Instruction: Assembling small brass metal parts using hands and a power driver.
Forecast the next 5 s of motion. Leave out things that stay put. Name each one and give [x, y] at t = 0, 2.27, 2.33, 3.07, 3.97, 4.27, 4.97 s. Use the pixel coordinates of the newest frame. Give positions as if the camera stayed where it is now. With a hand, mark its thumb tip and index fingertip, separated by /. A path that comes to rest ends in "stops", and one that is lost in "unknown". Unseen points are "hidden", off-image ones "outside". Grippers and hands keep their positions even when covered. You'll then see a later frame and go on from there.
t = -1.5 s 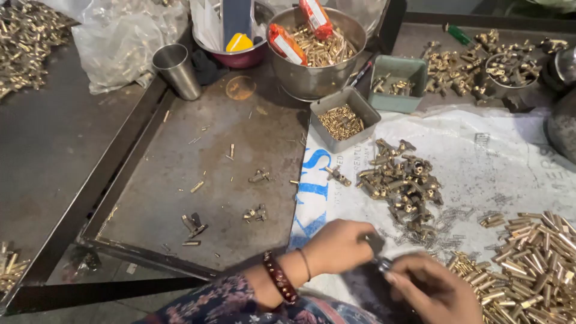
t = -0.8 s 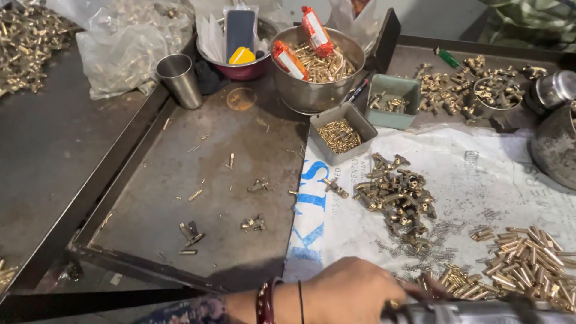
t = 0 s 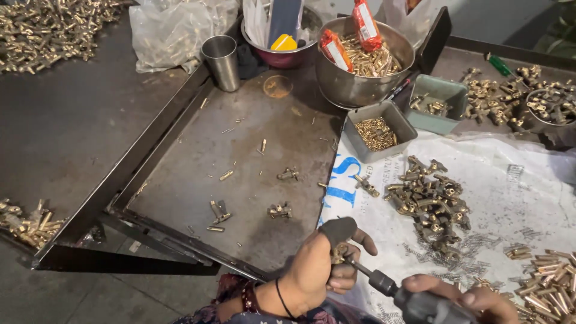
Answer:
grey power driver: [430, 306] [375, 301] [374, 299] [433, 300] [420, 300] [419, 299] [435, 304]
small bunch of brass fittings: [341, 253] [35, 141] [35, 141] hidden hidden hidden hidden
brass T-shaped fitting: [279, 211] [279, 211] [279, 211] [295, 195] hidden hidden hidden
brass T-shaped fitting: [288, 174] [288, 174] [288, 174] [275, 171] hidden hidden hidden
brass T-shaped fitting: [366, 185] [366, 185] [366, 185] [366, 185] [353, 174] [357, 187] [340, 229]
left hand: [349, 226]/[368, 252] [209, 213]/[224, 198] [209, 220]/[224, 205] [288, 201]/[295, 180] [334, 177]/[340, 173] [339, 180]/[342, 175] [340, 196]/[346, 206]
right hand: [468, 296]/[437, 284] [403, 309]/[384, 303] [402, 305]/[385, 300] [481, 309]/[459, 290] [460, 305]/[434, 289] [458, 301]/[434, 288] [474, 317]/[461, 292]

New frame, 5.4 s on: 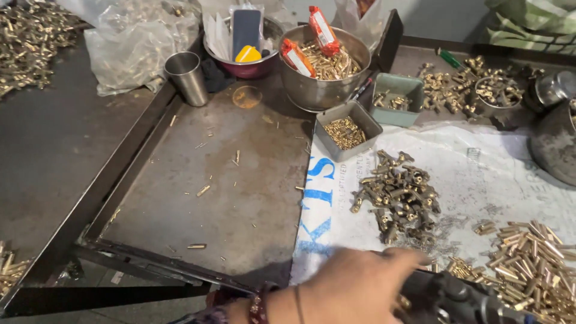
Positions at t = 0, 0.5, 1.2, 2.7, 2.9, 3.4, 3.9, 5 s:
grey power driver: [457, 302] [434, 298] [416, 292] [416, 291] [394, 291] [360, 296] stops
brass T-shaped fitting: [402, 302] [368, 281] [328, 255] [321, 241] [310, 232] [311, 242] stops
left hand: [419, 308]/[417, 257] [412, 302]/[420, 275] [332, 222]/[354, 245] [324, 217]/[339, 232] [310, 207]/[335, 220] [305, 206]/[338, 211] [311, 215]/[331, 217] [306, 211]/[331, 213]
right hand: [437, 274]/[403, 256] [446, 262]/[430, 246] [453, 293]/[435, 280] [431, 301]/[429, 274] [371, 296]/[377, 274] [381, 307]/[343, 276] [397, 258]/[384, 234] [325, 250]/[330, 235]

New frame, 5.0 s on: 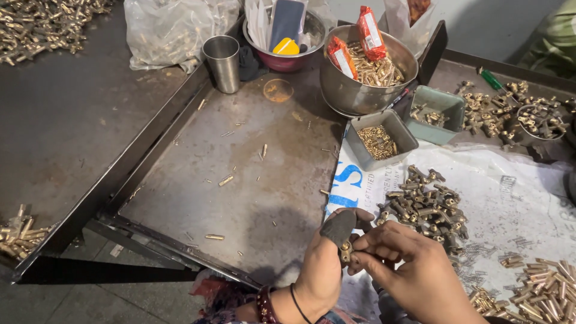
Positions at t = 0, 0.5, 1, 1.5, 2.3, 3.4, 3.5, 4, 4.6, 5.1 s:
grey power driver: [390, 309] [390, 309] [390, 309] [399, 309] [458, 272] [436, 292] [436, 297] [426, 295] [437, 293] [438, 296]
brass T-shaped fitting: [346, 252] [344, 251] [344, 259] hidden hidden hidden hidden [333, 252] [336, 265] [332, 266]
left hand: [340, 216]/[365, 222] [343, 218]/[361, 219] [348, 225]/[366, 227] [382, 308]/[396, 296] [401, 275]/[383, 275] [400, 261]/[416, 254] [352, 219]/[373, 233] [330, 209]/[366, 245] [338, 230]/[364, 238] [333, 223]/[359, 237]
right hand: [355, 260]/[361, 244] [360, 260]/[360, 249] [360, 268]/[360, 260] [437, 249]/[432, 241] [487, 245]/[481, 239] [438, 308]/[434, 279] [462, 299]/[437, 286] [464, 293]/[450, 291] [467, 290]/[460, 274] [471, 294]/[457, 277]

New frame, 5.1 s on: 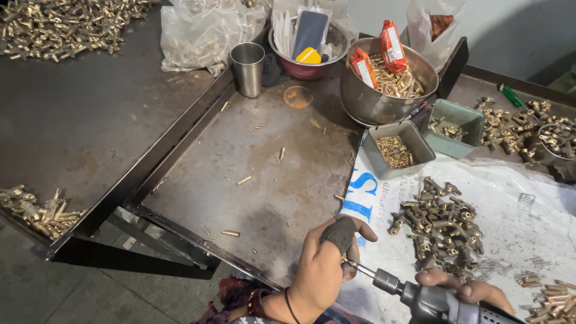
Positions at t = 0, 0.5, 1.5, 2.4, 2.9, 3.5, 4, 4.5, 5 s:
grey power driver: [445, 306] [443, 306] [422, 295] [317, 208] [117, 135] [154, 143] [154, 143] hidden hidden
brass T-shaped fitting: [345, 259] [345, 261] [161, 138] outside hidden hidden hidden hidden hidden
left hand: [345, 225]/[369, 240] [346, 229]/[370, 240] [139, 136]/[160, 128] [307, 244]/[307, 215] [108, 153]/[93, 138] [275, 252]/[266, 213] [273, 251]/[272, 216] [266, 253]/[267, 219] [250, 252]/[251, 215]
right hand: [479, 308]/[466, 289] [476, 295]/[468, 289] [471, 291]/[456, 293] [388, 283]/[393, 246] unknown

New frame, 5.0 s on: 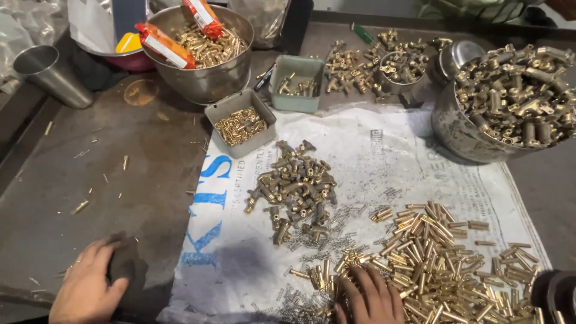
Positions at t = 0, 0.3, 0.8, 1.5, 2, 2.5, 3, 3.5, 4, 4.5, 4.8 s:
left hand: [124, 279]/[115, 240] [121, 281]/[113, 241] [125, 275]/[116, 238] [234, 299]/[251, 278] outside outside outside outside [268, 229]/[260, 192] [293, 247]/[284, 232] [286, 252]/[283, 227]
right hand: [337, 303]/[344, 273] [328, 309]/[337, 282] [340, 306]/[345, 282] outside [346, 300]/[332, 273] [428, 244]/[427, 221] [384, 254]/[387, 231] outside outside/[298, 311] [372, 238]/[373, 219] [401, 207]/[402, 196]

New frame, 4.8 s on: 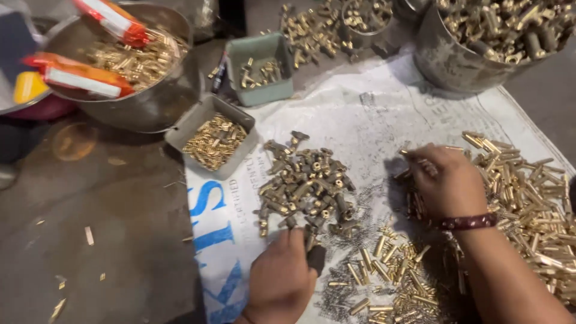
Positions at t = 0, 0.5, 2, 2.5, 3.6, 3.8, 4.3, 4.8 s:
handful of brass valve bodies: [311, 236] [310, 234] [349, 276] [357, 285] [331, 281] [331, 282] [341, 285] [345, 292]
small brass pins: hidden hidden [349, 153] [362, 261] [370, 255] [371, 254] [344, 286] [346, 303]
left hand: [316, 266]/[302, 240] [315, 265]/[314, 232] [360, 293]/[367, 277] [355, 306]/[366, 285] [330, 256]/[345, 289] [327, 253]/[343, 287] [332, 256]/[336, 281] [339, 271]/[351, 283]
right hand: [414, 169]/[410, 158] [396, 155]/[395, 147] [355, 165]/[351, 150] [382, 281]/[373, 257] [395, 212]/[400, 201] [383, 255]/[379, 239] [351, 302]/[349, 290] [353, 316]/[357, 306]

